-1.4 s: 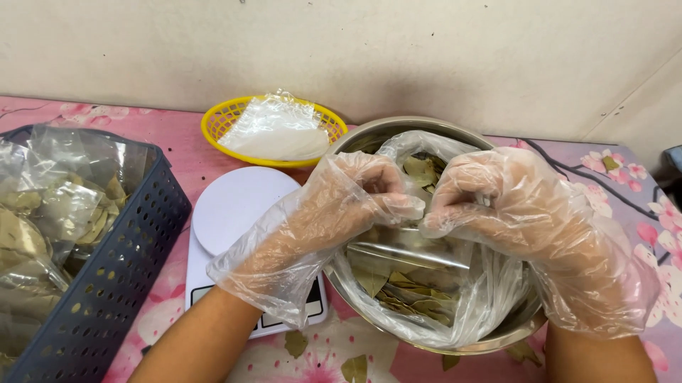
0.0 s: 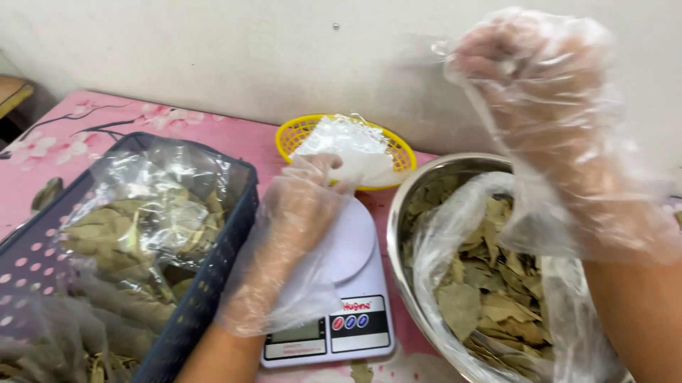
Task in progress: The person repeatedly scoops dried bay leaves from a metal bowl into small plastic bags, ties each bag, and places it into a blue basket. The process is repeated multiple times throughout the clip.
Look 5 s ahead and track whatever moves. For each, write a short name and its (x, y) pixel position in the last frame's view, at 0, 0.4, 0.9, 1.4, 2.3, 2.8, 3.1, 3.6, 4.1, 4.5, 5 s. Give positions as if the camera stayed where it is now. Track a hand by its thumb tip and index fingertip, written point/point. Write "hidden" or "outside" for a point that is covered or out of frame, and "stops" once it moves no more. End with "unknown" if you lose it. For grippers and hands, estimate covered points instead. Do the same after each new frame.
small clear plastic bag: (432, 66) (340, 149) (352, 161) (341, 157) (357, 141) (432, 124) (509, 151) (504, 262) (493, 262) (492, 257) (496, 238)
small clear plastic bag: hidden hidden (341, 152) (339, 153) (355, 141) (434, 125) (521, 155) (526, 263) (512, 266) (509, 259) (515, 244)
left hand: (355, 177)/(325, 159) (348, 189)/(333, 159) (336, 187)/(331, 192) (341, 186)/(335, 184) (350, 178)/(334, 170) (394, 182)/(367, 131) (455, 179)/(435, 154) (477, 274)/(468, 261) (483, 293)/(472, 277) (468, 283)/(470, 267) (472, 240)/(463, 239)
right hand: (467, 44)/(461, 66) (352, 142)/(361, 132) (382, 165)/(390, 141) (380, 172)/(371, 163) (387, 128)/(392, 131) (487, 149)/(473, 150) (587, 173)/(585, 182) (557, 312)/(539, 298) (517, 308)/(497, 248) (498, 312)/(481, 271) (508, 280)/(510, 249)

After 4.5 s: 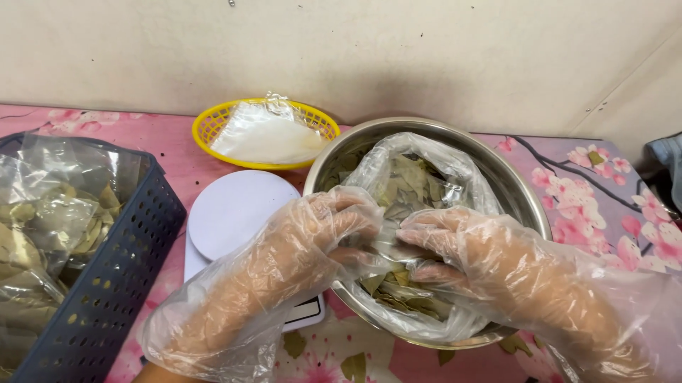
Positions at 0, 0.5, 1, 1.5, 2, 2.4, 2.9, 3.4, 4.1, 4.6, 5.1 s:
small clear plastic bag: (403, 223) (398, 204) (413, 224) (394, 260) (401, 267) stops
small clear plastic bag: (403, 221) (398, 204) (417, 219) (412, 224) (408, 232) (416, 224) (401, 232) (397, 239) (400, 239) (407, 238) (406, 238)
left hand: (378, 251)/(373, 236) (379, 209)/(370, 209) (408, 228)/(409, 194) (380, 198)/(381, 219) (404, 220)/(401, 193) (387, 214)/(391, 210) (385, 209)/(383, 224) (390, 218)/(391, 204) (390, 230)/(401, 198) (402, 228)/(412, 200) (398, 214)/(414, 200)
right hand: (415, 275)/(399, 238) (410, 242)/(404, 211) (430, 203)/(438, 222) (439, 202)/(421, 202) (425, 208)/(421, 229) (444, 194)/(493, 225) (407, 229)/(407, 226) (407, 230)/(421, 244) (418, 221)/(421, 243) (421, 216)/(434, 242) (420, 219)/(437, 239)

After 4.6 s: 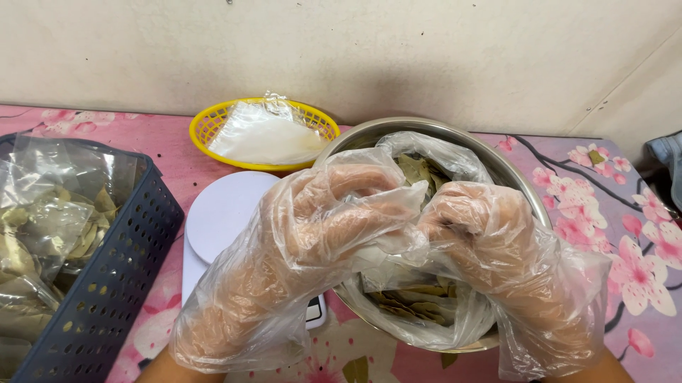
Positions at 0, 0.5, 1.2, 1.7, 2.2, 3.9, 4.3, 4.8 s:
small clear plastic bag: (410, 239) (409, 239) (410, 238) (405, 225) (403, 226) (407, 203) (421, 195) (405, 201)
left hand: (404, 228)/(415, 200) (400, 213)/(417, 199) (402, 211)/(421, 209) (395, 197)/(416, 192) (406, 170)/(412, 188) (367, 161)/(363, 151) (444, 276)/(437, 127) (431, 234)/(408, 124)
right hand: (423, 216)/(436, 242) (422, 218)/(439, 239) (424, 219)/(442, 241) (422, 229)/(426, 225) (417, 263)/(433, 262) (445, 215)/(418, 137) (422, 210)/(391, 213) (429, 188)/(410, 173)

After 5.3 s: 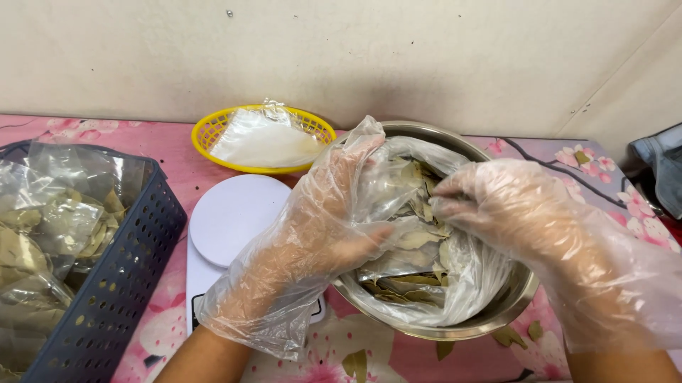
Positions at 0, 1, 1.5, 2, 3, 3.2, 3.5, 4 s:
bunch of dried bay leaves: hidden hidden (448, 176) (448, 167) (382, 204) stops
left hand: (400, 226)/(376, 139) (394, 234)/(380, 143) (392, 231)/(372, 140) (397, 224)/(362, 133) (412, 237)/(390, 146) (397, 230)/(378, 142) (394, 226)/(375, 143) (392, 238)/(377, 144)
right hand: (439, 206)/(437, 193) (451, 184)/(445, 184) (468, 176)/(465, 169) (490, 180)/(489, 163) (394, 174)/(398, 171) (408, 164)/(411, 167) (455, 186)/(462, 187) (474, 218)/(495, 227)

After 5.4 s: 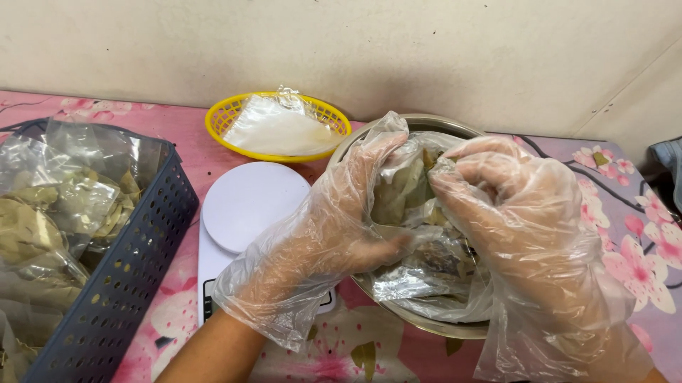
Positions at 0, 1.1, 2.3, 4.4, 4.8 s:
small clear plastic bag: (403, 191) (395, 199) (448, 177) (440, 152) (433, 169)
bunch of dried bay leaves: (396, 195) (390, 201) (439, 181) (436, 185) (429, 176)
left hand: (409, 237)/(399, 137) (419, 242)/(399, 137) (443, 202)/(460, 149) (440, 166)/(442, 131) (435, 193)/(424, 128)
right hand: (440, 176)/(445, 202) (414, 214)/(412, 217) (482, 184)/(519, 153) (467, 158)/(467, 167) (496, 226)/(485, 236)

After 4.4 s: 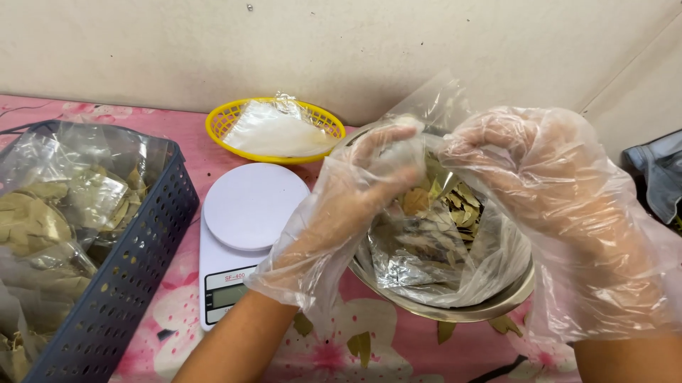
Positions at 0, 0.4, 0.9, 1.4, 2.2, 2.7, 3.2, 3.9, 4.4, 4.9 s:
small clear plastic bag: (421, 149) (414, 164) (419, 156) (414, 150) (412, 153) (415, 175) (393, 166) (323, 196) (283, 212) (97, 159)
bunch of dried bay leaves: (418, 179) (411, 170) (411, 156) (414, 147) (412, 156) (413, 191) (393, 179) (322, 208) (286, 227) (105, 174)
left hand: (420, 160)/(423, 131) (416, 185)/(407, 128) (418, 184)/(416, 165) (422, 186)/(423, 155) (419, 193)/(418, 149) (368, 143)/(387, 128) (368, 141)/(363, 147) (292, 148)/(293, 159) (235, 168)/(231, 198) (242, 199)/(253, 177)
right hand: (444, 153)/(444, 162) (470, 212)/(461, 223) (441, 183)/(438, 175) (447, 164)/(428, 156) (478, 137)/(445, 141) (440, 175)/(431, 159) (422, 133)/(424, 123) (326, 188)/(333, 186) (290, 185)/(295, 187) (132, 133)/(145, 130)

